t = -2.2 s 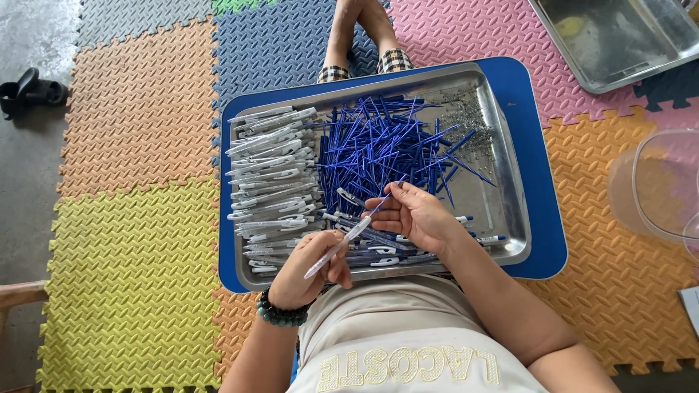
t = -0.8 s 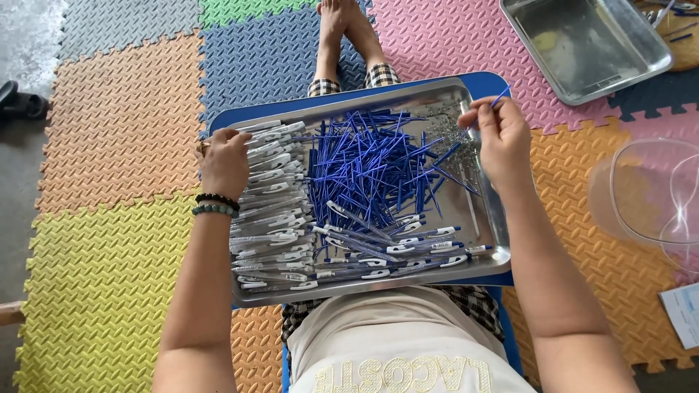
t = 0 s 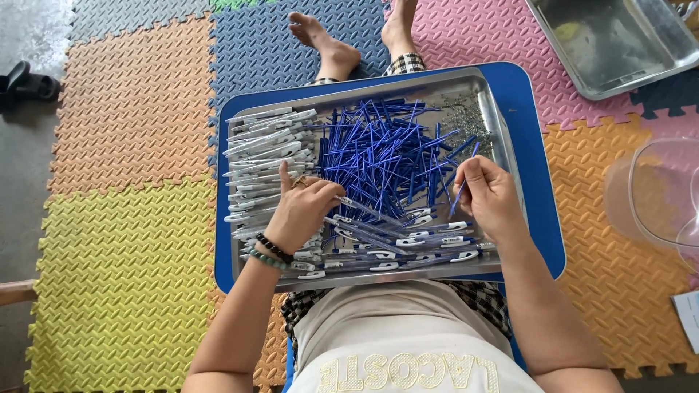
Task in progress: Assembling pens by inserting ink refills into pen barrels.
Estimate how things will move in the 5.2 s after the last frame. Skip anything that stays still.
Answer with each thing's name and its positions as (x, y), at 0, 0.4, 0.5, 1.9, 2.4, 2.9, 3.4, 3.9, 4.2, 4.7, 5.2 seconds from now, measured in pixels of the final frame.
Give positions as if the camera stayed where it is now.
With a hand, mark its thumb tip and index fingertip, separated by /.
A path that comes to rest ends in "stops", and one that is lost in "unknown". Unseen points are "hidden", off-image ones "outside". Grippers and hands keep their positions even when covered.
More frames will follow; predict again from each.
thin blue ink refill: (463, 183) (438, 186) (430, 188) (400, 223) (403, 227) (412, 199) hidden hidden hidden (423, 178) (417, 185)
clear pen barrel with white clip: (368, 210) (344, 202) (349, 228) (367, 234) (369, 234) (369, 235) (373, 247) (376, 253) (377, 252) (374, 249) (367, 250)
left hand: (340, 199)/(341, 192) (309, 193)/(316, 187) (316, 196)/(325, 181) (366, 236)/(356, 206) (369, 237)/(358, 206) (370, 236)/(361, 203) (376, 247)/(375, 217) (380, 252)/(382, 224) (379, 250)/(381, 222) (378, 247)/(381, 223) (368, 246)/(373, 209)
right hand: (471, 156)/(455, 184) (444, 176)/(436, 183) (434, 180)/(424, 188) (369, 229)/(375, 224) (369, 228)/(378, 227) (388, 210)/(394, 178) (382, 199)/(382, 206) (415, 178)/(403, 182) (392, 202)/(388, 188) (433, 169)/(426, 157) (424, 173)/(418, 165)

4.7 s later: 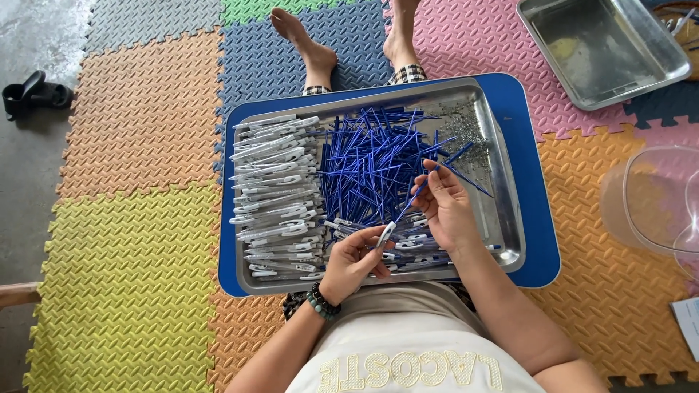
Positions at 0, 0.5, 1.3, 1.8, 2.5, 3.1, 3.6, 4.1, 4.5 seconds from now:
thin blue ink refill: (424, 182) (418, 189) (399, 203) (396, 206) (393, 210) (434, 169) (483, 108) hidden hidden
clear pen barrel with white clip: (376, 251) (369, 252) (373, 248) (370, 219) (343, 231) (214, 163) (246, 129) (254, 124) hidden
left hand: (380, 250)/(383, 226) (369, 249)/(375, 213) (362, 230)/(374, 218) (347, 244)/(356, 212) (341, 232)/(351, 225) (211, 153)/(222, 152) (238, 139)/(239, 127) (248, 136)/(258, 122) (322, 219)/(333, 214)
right hand: (434, 173)/(427, 162) (425, 178)/(419, 169) (401, 199)/(394, 202) (412, 194)/(403, 193) (403, 201)/(398, 205) (442, 164)/(436, 169) (479, 102)/(476, 112) (410, 196)/(409, 194) (404, 208)/(402, 200)

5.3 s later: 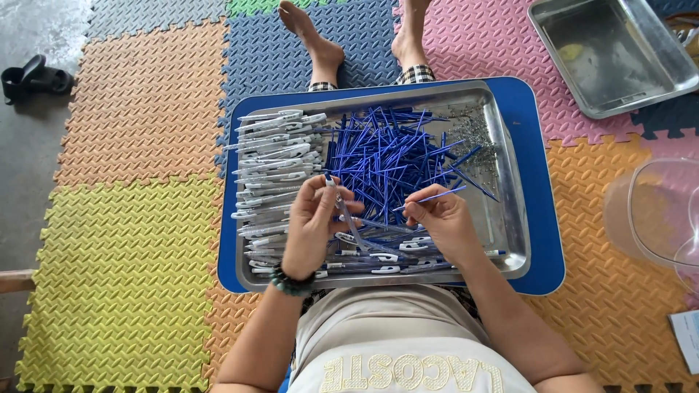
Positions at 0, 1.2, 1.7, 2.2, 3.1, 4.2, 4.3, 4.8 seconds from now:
thin blue ink refill: (431, 198) (414, 234) (412, 234) (416, 206) (422, 166) (395, 214) (395, 213) (399, 205)
clear pen barrel with white clip: (347, 217) (376, 239) (375, 239) (374, 240) (386, 253) (372, 260) (366, 250) (352, 256)
left hand: (327, 187)/(335, 180) (375, 242)/(368, 213) (377, 242)/(365, 210) (376, 241)/(367, 211) (387, 256)/(387, 224) (371, 238)/(382, 237) (362, 232)/(378, 229) (352, 236)/(368, 234)
right hand: (408, 205)/(407, 200) (380, 234)/(390, 234) (380, 233)/(389, 234) (389, 207)/(397, 192) (432, 147)/(420, 152) (401, 196)/(394, 205) (406, 199)/(399, 206) (409, 199)/(402, 200)

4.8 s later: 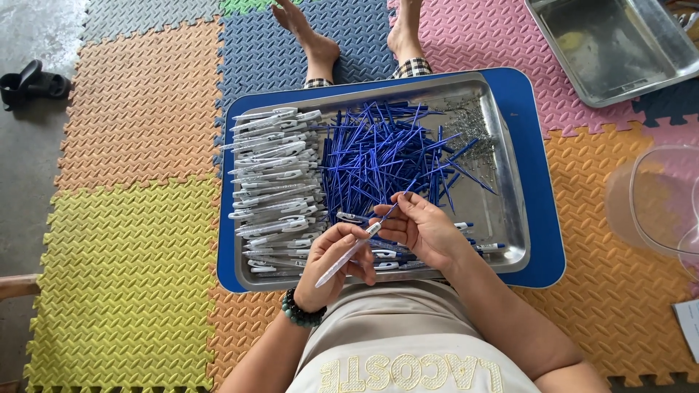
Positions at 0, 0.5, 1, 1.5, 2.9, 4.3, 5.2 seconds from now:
thin blue ink refill: (395, 203) (404, 201) (485, 106) (347, 114) (467, 170) (421, 202) (404, 215)
clear pen barrel with white clip: (347, 255) (325, 241) (260, 118) hidden hidden hidden hidden
clear pen barrel with white clip: hidden hidden (368, 226) (368, 226) (368, 226) (347, 228) (373, 236)
left hand: (349, 236)/(364, 233) (323, 222)/(339, 216) (251, 138)/(249, 133) (211, 123)/(218, 114) (180, 137)/(221, 109) (332, 197)/(338, 182) (373, 237)/(361, 205)
right hand: (405, 196)/(399, 197) (411, 194)/(406, 199) (481, 106)/(475, 115) (340, 104)/(341, 119) (472, 155)/(463, 170) (397, 204)/(402, 202) (376, 227)/(382, 219)

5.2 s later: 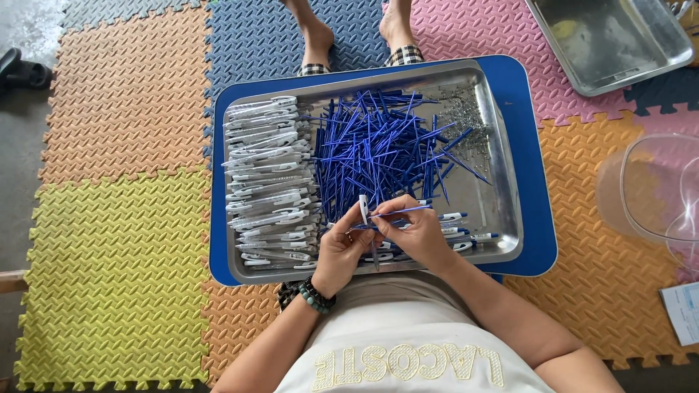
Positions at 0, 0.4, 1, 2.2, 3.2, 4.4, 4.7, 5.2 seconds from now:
thin blue ink refill: (401, 211) (402, 228) hidden hidden (398, 191) (507, 125) (502, 133) (494, 149)
clear pen barrel with white clip: (369, 231) (370, 230) (371, 237) (377, 242) (357, 250) (254, 138) hidden hidden
left hand: (369, 233)/(357, 200) (371, 234)/(358, 200) (370, 235)/(363, 205) (375, 241)/(374, 210) (352, 234)/(361, 236) (258, 148)/(262, 137) (257, 138)/(261, 129) (335, 232)/(343, 222)
right hand: (372, 222)/(378, 214) (372, 226)/(381, 224) (380, 184)/(395, 141) (384, 190)/(379, 199) (399, 185)/(392, 195) (497, 123)/(487, 124) (490, 134)/(479, 137) (465, 148)/(467, 151)

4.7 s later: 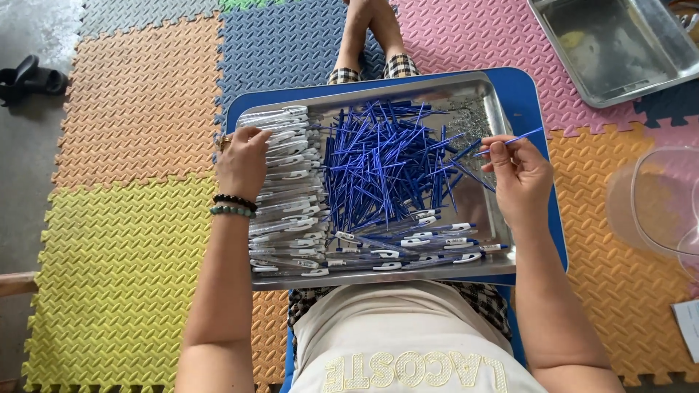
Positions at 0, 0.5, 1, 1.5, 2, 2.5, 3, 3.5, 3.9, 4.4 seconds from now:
thin blue ink refill: (508, 142) (500, 158) (450, 193) (423, 214) (419, 227) (417, 237) (414, 219) (416, 201) (417, 188) (419, 172)
clear pen barrel with white clip: (370, 242) (377, 241) (388, 231) (372, 237) (377, 239) (378, 241) (372, 241) (376, 252) (375, 251) (372, 264)
left hand: (266, 144)/(269, 134) (341, 237)/(349, 228) (357, 231)/(360, 218) (371, 233)/(361, 197) (378, 239)/(371, 207) (379, 243)/(368, 210) (374, 239)/(366, 208) (378, 250)/(375, 218) (375, 251)/(377, 219) (374, 263)/(377, 231)
right hand: (495, 143)/(485, 145) (471, 156)/(473, 160) (420, 198)/(427, 195) (394, 221)/(399, 216) (383, 234)/(389, 227) (380, 235)/(388, 233) (381, 223)/(389, 215) (375, 204)/(380, 211) (384, 197)/(377, 204) (428, 153)/(418, 161)

